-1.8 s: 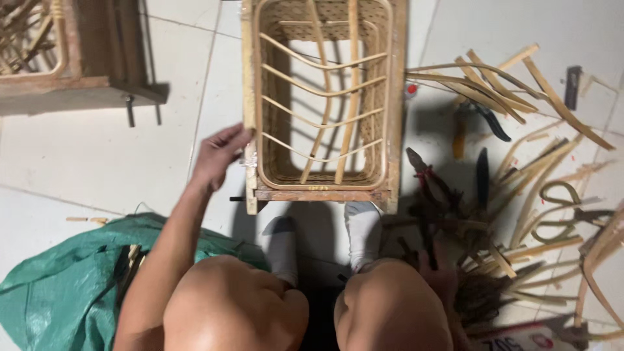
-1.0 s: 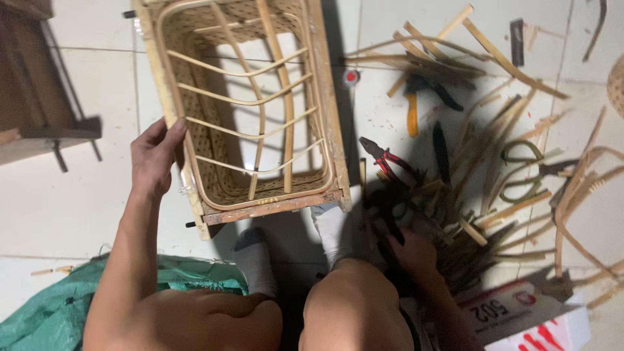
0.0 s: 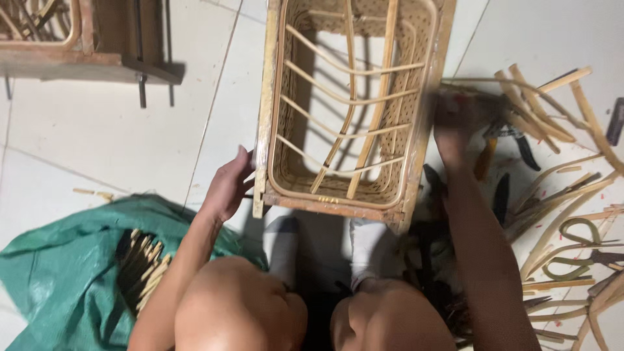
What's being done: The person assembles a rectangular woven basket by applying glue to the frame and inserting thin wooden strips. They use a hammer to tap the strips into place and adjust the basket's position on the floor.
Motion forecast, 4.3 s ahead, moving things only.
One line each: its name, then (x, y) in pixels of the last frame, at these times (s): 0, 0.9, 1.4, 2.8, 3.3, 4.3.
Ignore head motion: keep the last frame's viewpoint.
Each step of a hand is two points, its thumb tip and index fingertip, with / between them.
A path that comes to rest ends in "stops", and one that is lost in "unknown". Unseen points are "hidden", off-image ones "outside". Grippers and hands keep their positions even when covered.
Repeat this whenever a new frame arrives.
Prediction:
rectangular woven basket in wooden clamp frame: (349, 102) (318, 101) stops
small glue bottle with red nozzle: (404, 68) (325, 4) (319, 0) outside outside (420, 4)
left hand: (243, 148)/(264, 151) (264, 94)/(245, 61) (264, 98)/(247, 68) stops
right hand: (442, 100)/(451, 97) (338, 22)/outside (336, 11)/outside (383, 3)/outside (401, 1)/outside (434, 9)/outside

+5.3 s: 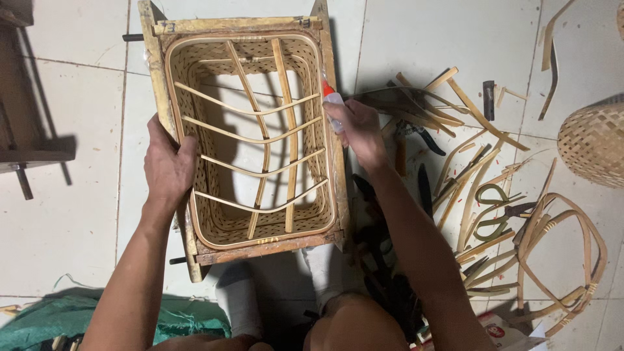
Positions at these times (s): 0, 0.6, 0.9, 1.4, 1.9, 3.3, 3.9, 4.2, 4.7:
rectangular woven basket in wooden clamp frame: (250, 139) (251, 137) (251, 138) (252, 141) (254, 147) (272, 168) stops
small glue bottle with red nozzle: (334, 105) (338, 146) (343, 181) (345, 201) (346, 215) (362, 248) (348, 252) (341, 253) (322, 253)
left hand: (188, 143)/(164, 114) (186, 142)/(162, 114) (188, 141)/(166, 115) (191, 146)/(167, 118) (184, 147)/(165, 118) (243, 264)/(201, 231) (245, 264)/(199, 232) stops
right hand: (329, 109)/(333, 122) (335, 153)/(334, 161) (340, 186)/(340, 192) (344, 207)/(345, 216) (343, 220)/(345, 231) (367, 260)/(366, 237) (352, 263)/(349, 242) (345, 266)/(342, 244) (328, 265)/(324, 244)

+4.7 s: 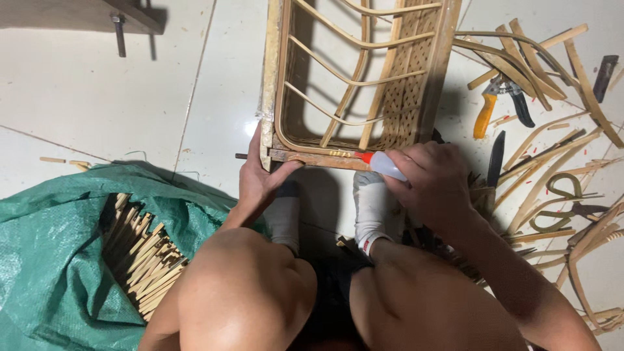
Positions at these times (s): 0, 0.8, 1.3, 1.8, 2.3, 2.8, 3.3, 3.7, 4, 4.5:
rectangular woven basket in wooden clamp frame: (356, 70) (362, 71) (363, 72) (360, 64) (352, 53) (355, 50) (360, 50) (363, 46) (358, 43) (359, 42)
small glue bottle with red nozzle: (383, 164) (354, 164) (335, 162) (332, 112) (277, 81) (280, 57) (288, 44) (287, 27) outside outside
left hand: (298, 164)/(261, 121) (300, 166)/(261, 122) (301, 168)/(260, 122) (283, 152)/(260, 120) (268, 144)/(252, 120) (270, 143)/(253, 121) (272, 140)/(255, 120) stops
right hand: (385, 178)/(388, 154) (358, 178)/(358, 152) (340, 172)/(340, 150) (343, 126)/(335, 101) (288, 75)/(270, 65) (289, 39)/(277, 33) (296, 26)/(283, 22) (295, 10)/(278, 1) outside outside

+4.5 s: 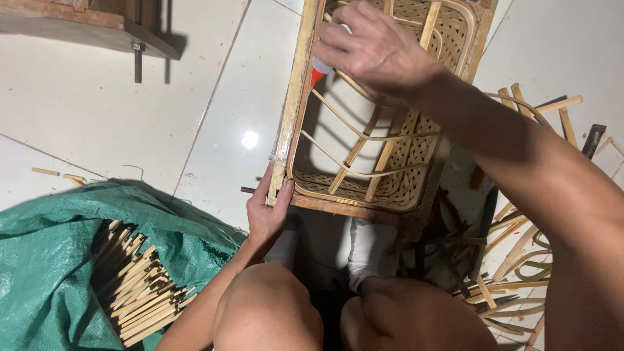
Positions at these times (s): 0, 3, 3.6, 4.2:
rectangular woven basket in wooden clamp frame: (378, 102) (368, 86) stops
small glue bottle with red nozzle: (321, 66) outside outside outside
right hand: (339, 49)/(318, 38) outside outside outside

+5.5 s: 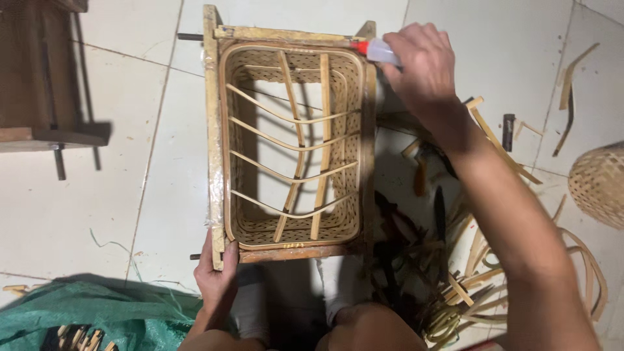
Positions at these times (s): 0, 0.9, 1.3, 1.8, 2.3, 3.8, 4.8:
rectangular woven basket in wooden clamp frame: (293, 144) (283, 143) (285, 142) (287, 142) (290, 145) (296, 171) (303, 167)
small glue bottle with red nozzle: (378, 51) (372, 148) (367, 159) (368, 196) (370, 233) (373, 258) (357, 260)
left hand: (233, 246)/(212, 227) (229, 244)/(214, 223) (230, 243)/(213, 224) (232, 245)/(216, 227) (234, 243)/(218, 222) (250, 260)/(219, 230) (252, 261)/(219, 230)
right hand: (381, 57)/(388, 44) (373, 148)/(369, 155) (366, 159)/(365, 166) (369, 198)/(370, 209) (369, 237)/(373, 248) (377, 269)/(379, 250) (361, 275)/(359, 254)

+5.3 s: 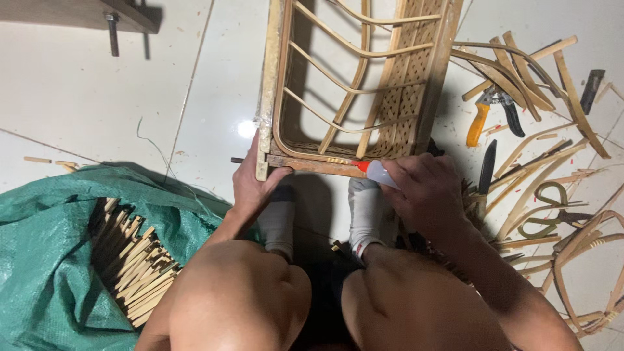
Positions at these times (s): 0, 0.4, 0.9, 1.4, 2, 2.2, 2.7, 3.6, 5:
rectangular woven basket in wooden clamp frame: (359, 76) (358, 71) (355, 63) (349, 57) (335, 55) (340, 50) (340, 50) (337, 43) (324, 35)
small glue bottle with red nozzle: (378, 173) (365, 169) (340, 163) (332, 153) (299, 79) (273, 82) (256, 87) (268, 14) outside
left hand: (290, 169)/(257, 128) (290, 170)/(255, 129) (288, 169)/(253, 127) (283, 165)/(250, 124) (245, 138)/(239, 124) (254, 141)/(240, 123) (255, 141)/(241, 123) (253, 137)/(241, 120) (247, 134)/(235, 117)
right hand: (383, 190)/(384, 162) (371, 184)/(370, 160) (347, 179)/(343, 151) (340, 167)/(333, 142) (307, 72)/(299, 58) (286, 77)/(269, 67) (262, 75)/(248, 66) outside outside

